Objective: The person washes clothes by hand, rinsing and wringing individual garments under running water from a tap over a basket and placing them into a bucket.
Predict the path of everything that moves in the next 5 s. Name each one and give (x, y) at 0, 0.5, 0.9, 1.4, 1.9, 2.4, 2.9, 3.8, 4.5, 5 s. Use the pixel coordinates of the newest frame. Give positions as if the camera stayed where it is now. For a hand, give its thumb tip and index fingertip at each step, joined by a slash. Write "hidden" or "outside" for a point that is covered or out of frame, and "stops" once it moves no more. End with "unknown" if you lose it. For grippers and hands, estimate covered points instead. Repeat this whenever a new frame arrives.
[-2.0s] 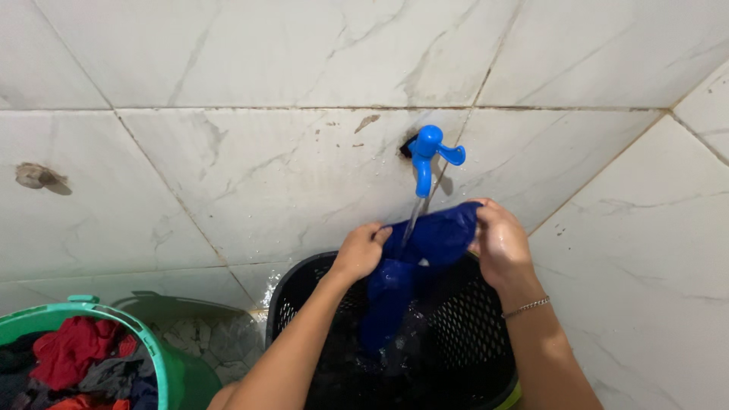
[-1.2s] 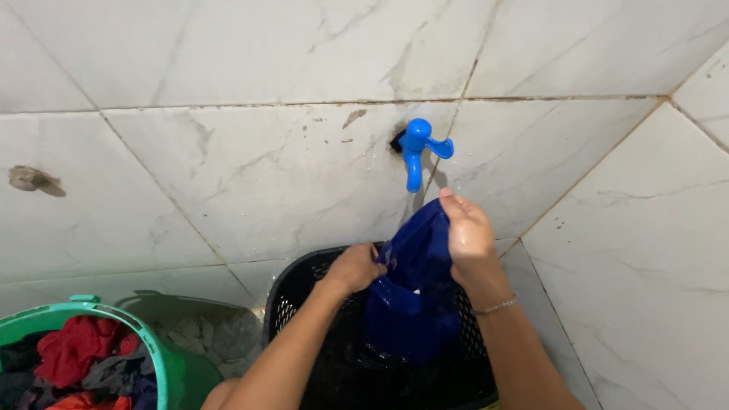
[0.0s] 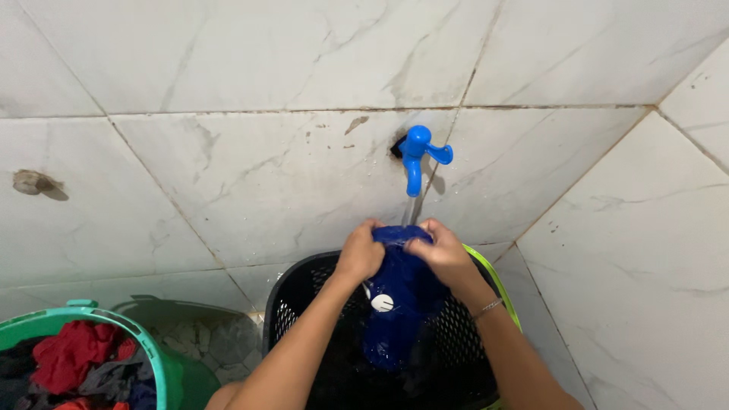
navy blue shirt with white lettering: (399, 290) (395, 289) (394, 293) (388, 296) (403, 276) (381, 293) (414, 272) (404, 287) (399, 290) (416, 283)
left hand: (378, 241)/(382, 229) (384, 246)/(378, 236) (396, 261)/(393, 251) (382, 242)/(388, 232) (401, 242)/(394, 250) (400, 260)/(402, 247) (373, 259)/(367, 247) (386, 265)/(379, 255) (394, 258)/(395, 232) (382, 251)/(388, 252)
right hand: (409, 244)/(412, 241) (414, 244)/(406, 244) (426, 242)/(413, 239) (398, 267)/(399, 257) (440, 224)/(431, 217) (398, 275)/(405, 224) (439, 212)/(434, 223) (413, 230)/(412, 227) (422, 235)/(415, 227) (447, 238)/(454, 211)

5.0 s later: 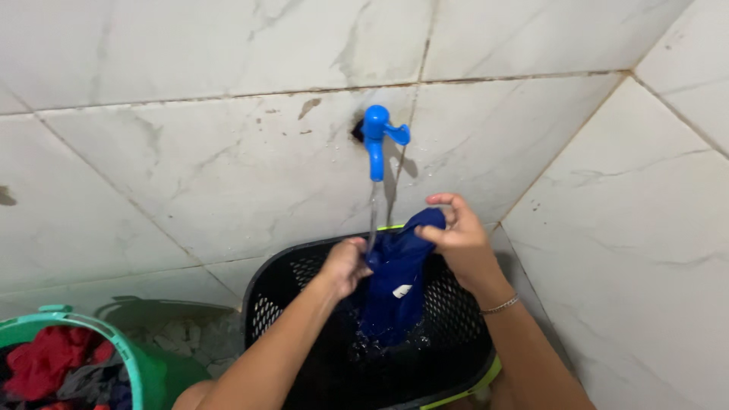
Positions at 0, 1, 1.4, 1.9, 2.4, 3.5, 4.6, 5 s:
navy blue shirt with white lettering: (396, 276) (376, 262) (384, 270) (388, 267) (395, 262) (373, 267) (400, 231) (425, 235)
left hand: (364, 245)/(371, 246) (311, 210)/(309, 205) (317, 218)/(303, 200) (320, 199)/(329, 193) (327, 205)/(321, 198) (313, 212)/(307, 195) (426, 241)/(356, 201) (430, 273)/(423, 213)
right hand: (421, 229)/(427, 201) (459, 199)/(445, 182) (470, 195)/(471, 186) (445, 223)/(450, 212) (493, 156)/(491, 172) (467, 179)/(461, 176) (419, 166)/(422, 153) (470, 154)/(467, 142)

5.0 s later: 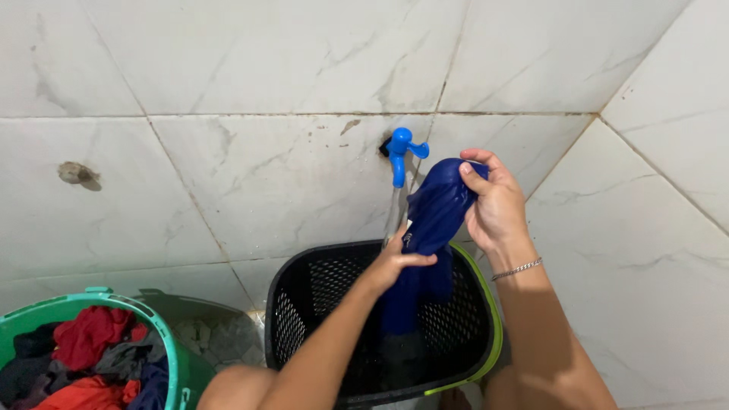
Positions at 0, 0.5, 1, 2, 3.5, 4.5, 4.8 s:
navy blue shirt with white lettering: (428, 230) (394, 254) (404, 262) (392, 254) (395, 258) (412, 236) (425, 203)
left hand: (431, 263)/(424, 218) (381, 217)/(378, 218) (364, 234)/(384, 209) (338, 186)/(326, 179) (349, 191)/(357, 197) (396, 246)/(380, 206) (430, 279)/(381, 219)
right hand: (466, 164)/(463, 156) (450, 187)/(460, 197) (442, 168)/(437, 175) (464, 177)/(460, 185) (481, 192)/(473, 191) (453, 181)/(449, 163) (476, 141)/(480, 118)

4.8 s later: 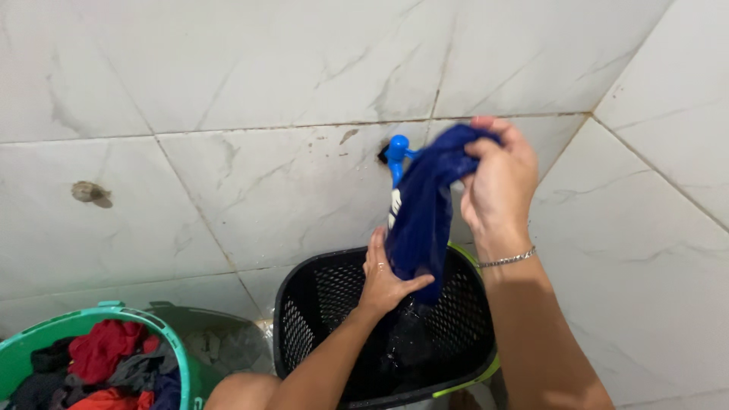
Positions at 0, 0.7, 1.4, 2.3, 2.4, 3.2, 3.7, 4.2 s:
navy blue shirt with white lettering: (424, 207) (400, 260) (392, 245) (395, 252) (389, 243) (374, 255) (374, 266) (389, 234)
left hand: (433, 282)/(382, 224) (384, 231)/(379, 220) (354, 242)/(352, 235) (370, 227)/(367, 214) (371, 222)/(371, 213) (359, 228)/(385, 236) (377, 247)/(381, 258) (363, 214)/(378, 219)
right hand: (469, 145)/(472, 122) (440, 294)/(446, 277) (422, 231)/(417, 226) (413, 269)/(391, 260) (434, 263)/(396, 251) (386, 234)/(392, 235) (370, 265)/(382, 259) (413, 230)/(414, 228)

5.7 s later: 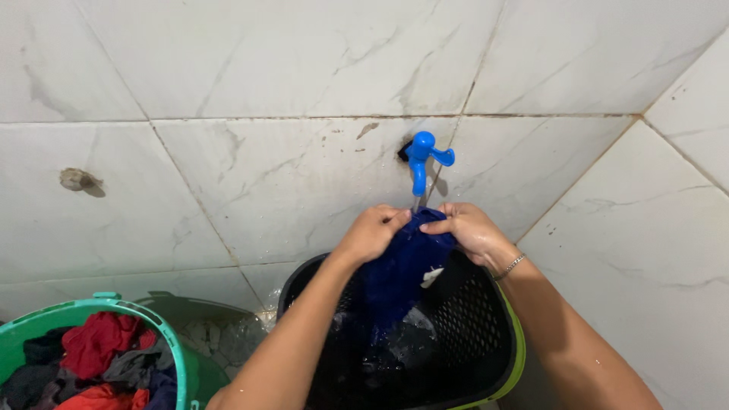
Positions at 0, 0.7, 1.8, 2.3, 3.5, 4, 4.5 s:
navy blue shirt with white lettering: (403, 268) (413, 269) (418, 264) (441, 259) (442, 259) (451, 260) (429, 255)
left hand: (407, 215)/(409, 218) (417, 225)/(413, 223) (419, 241)/(406, 224) (405, 238)/(409, 240) (418, 246)/(411, 249) (402, 225)/(415, 225) (396, 221)/(399, 232)
right hand: (424, 227)/(424, 224) (457, 190)/(456, 201) (470, 210)/(458, 203) (507, 196)/(500, 195) (519, 209)/(503, 212) (501, 221)/(502, 214) (480, 200)/(467, 216)

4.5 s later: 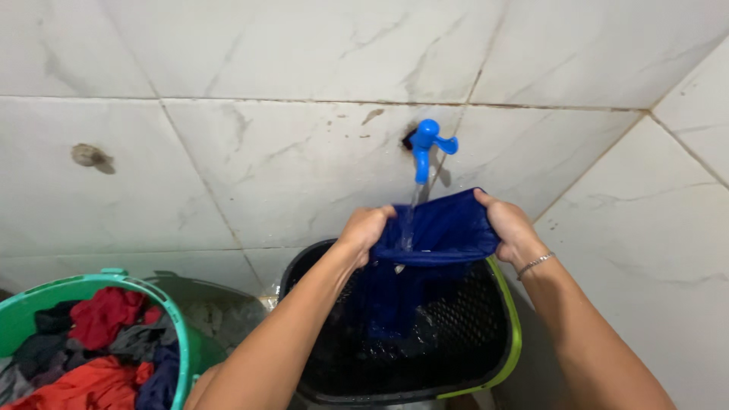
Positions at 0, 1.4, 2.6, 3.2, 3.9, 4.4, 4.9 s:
navy blue shirt with white lettering: (424, 246) (426, 253) (384, 259) (411, 239) (458, 168) (469, 217) (405, 239)
left hand: (391, 211)/(394, 222) (406, 215)/(405, 223) (359, 197)/(357, 200) (422, 237)/(391, 188) (444, 242)/(411, 210) (381, 245)/(380, 234) (416, 223)/(405, 196)
right hand: (476, 191)/(463, 208) (469, 182)/(464, 199) (440, 217)/(429, 218) (424, 199)/(425, 188) (495, 142)/(491, 129) (554, 184)/(546, 176) (385, 304)/(400, 259)

